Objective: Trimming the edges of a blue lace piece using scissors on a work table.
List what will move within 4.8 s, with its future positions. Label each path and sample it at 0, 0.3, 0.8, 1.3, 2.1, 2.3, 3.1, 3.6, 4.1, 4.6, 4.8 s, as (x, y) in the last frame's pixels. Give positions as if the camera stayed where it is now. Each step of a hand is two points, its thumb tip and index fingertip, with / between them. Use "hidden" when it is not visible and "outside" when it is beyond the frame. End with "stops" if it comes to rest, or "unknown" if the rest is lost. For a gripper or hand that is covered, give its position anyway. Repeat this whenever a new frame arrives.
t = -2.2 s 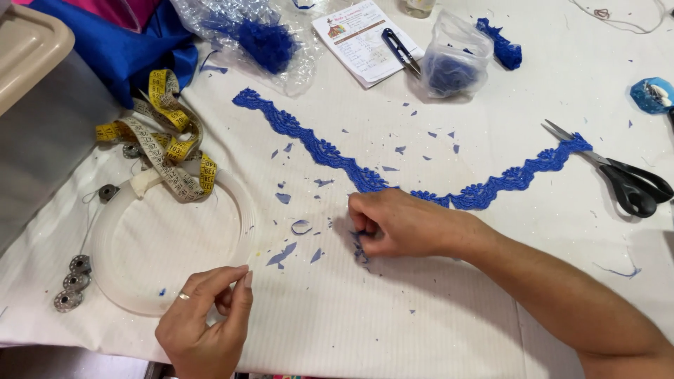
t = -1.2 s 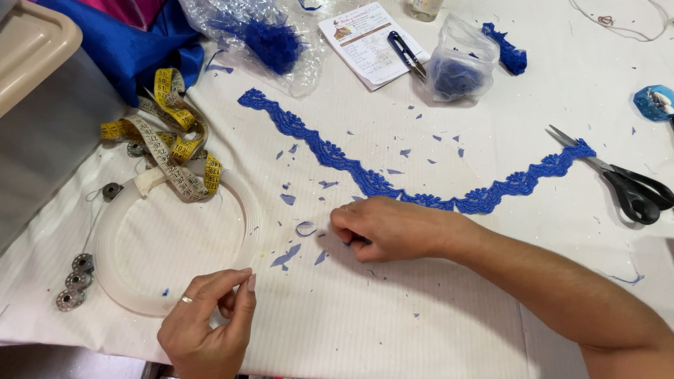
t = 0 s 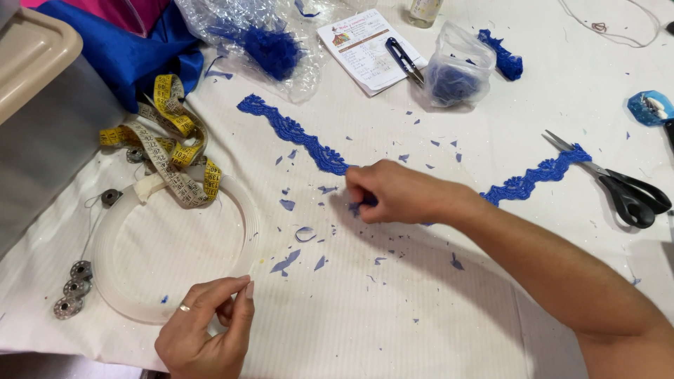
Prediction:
bunch of blue lace scraps: (363, 202) (378, 211) (370, 212) (397, 212) (332, 190) (313, 189) (291, 148) (274, 159) (310, 192) (349, 194) (346, 197)
right hand: (367, 214)/(363, 204) (388, 220)/(389, 209) (381, 210)/(377, 206) (394, 226)/(399, 211) (332, 201)/(328, 192) (314, 202)/(310, 192) (293, 161)/(290, 147) (281, 166)/(276, 159) (315, 205)/(310, 193) (357, 207)/(351, 197) (351, 208)/(347, 202)

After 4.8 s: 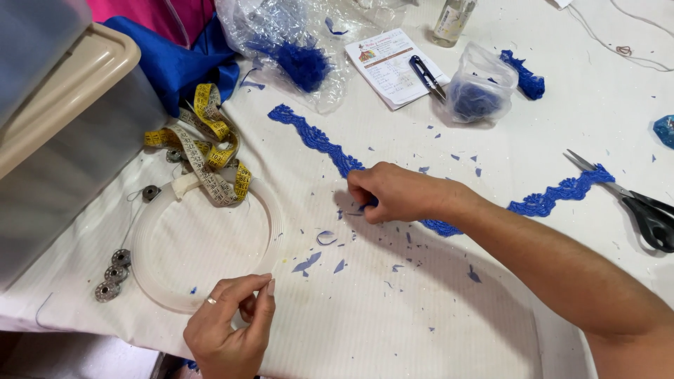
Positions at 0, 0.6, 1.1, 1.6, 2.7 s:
bunch of blue lace scraps: (368, 202) (357, 190) (350, 204) (329, 232) (341, 267)
right hand: (372, 213)/(368, 206) (362, 200)/(358, 190) (352, 218)/(348, 208) (336, 245)/(330, 235) (352, 271)/(340, 265)

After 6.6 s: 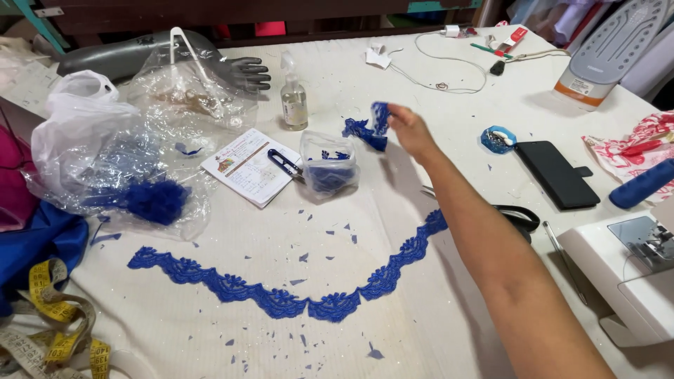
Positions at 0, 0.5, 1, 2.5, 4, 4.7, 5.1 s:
narrow short blue lace piece: (379, 116) (366, 130) (391, 209) outside outside (318, 350) (307, 376)
wide blue lace piece with mesh: (363, 134) (354, 128) (374, 200) outside stops
right hand: (387, 119)/(386, 107) (364, 138)/(367, 127) (401, 199)/(393, 184) outside/(339, 356) (366, 329)/(363, 321) (369, 333)/(367, 298) outside/(335, 365)

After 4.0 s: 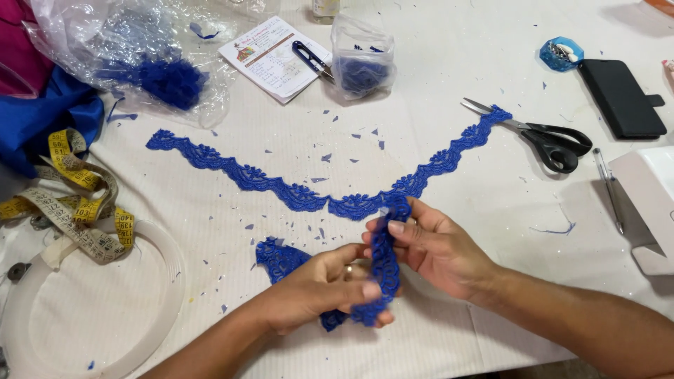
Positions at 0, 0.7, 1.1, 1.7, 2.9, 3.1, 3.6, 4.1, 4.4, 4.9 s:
narrow short blue lace piece: (383, 261) (351, 233) (343, 249) (322, 223) (271, 240) (267, 239) (240, 217) (214, 176) (198, 165) (199, 164)
wide blue lace piece with mesh: (293, 270) (293, 270) (293, 270) (293, 270) (304, 276) (304, 266) (300, 262) (307, 281) (302, 272) (303, 267)
left hand: (371, 279)/(388, 262) (316, 249)/(321, 234) (317, 237)/(320, 219) (303, 205)/(323, 224) (263, 254)/(266, 260) (261, 257)/(265, 262) (242, 198)/(239, 212) (206, 165)/(212, 174) (183, 153)/(191, 157) (183, 154)/(191, 146)
right hand: (394, 227)/(391, 220) (393, 235)/(394, 203) (383, 283)/(358, 257) (341, 236)/(310, 189) (311, 260)/(295, 219) (315, 234)/(301, 207) (330, 263)/(322, 249) (268, 256)/(255, 262) (267, 240)/(244, 243) (552, 161)/(564, 149)

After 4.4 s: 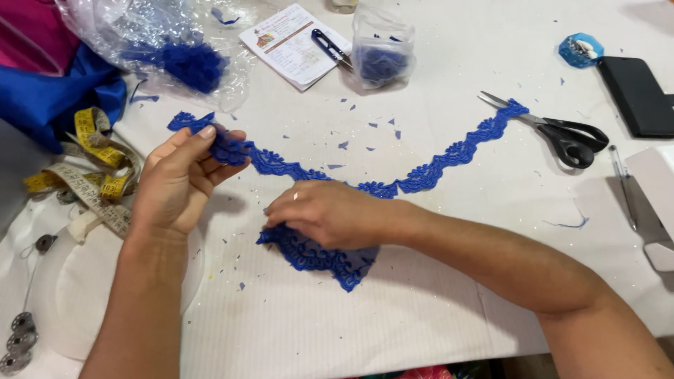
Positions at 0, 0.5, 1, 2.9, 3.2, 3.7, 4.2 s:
black-handled scissors: (551, 131) (547, 128) (539, 125) hidden (462, 191) (384, 164) (384, 159)
narrow short blue lace piece: (224, 144) (224, 144) (230, 146) (247, 148) (301, 116) (309, 79) (311, 81)
left hand: (211, 131)/(218, 136) (211, 132)/(217, 126) (219, 135)/(225, 126) (242, 137)/(249, 128) (306, 128)/(305, 96) (326, 99)/(321, 70) (333, 108)/(324, 80)
right hand: (288, 219)/(265, 222) (567, 155)/(580, 144) (553, 150)/(558, 134) unknown

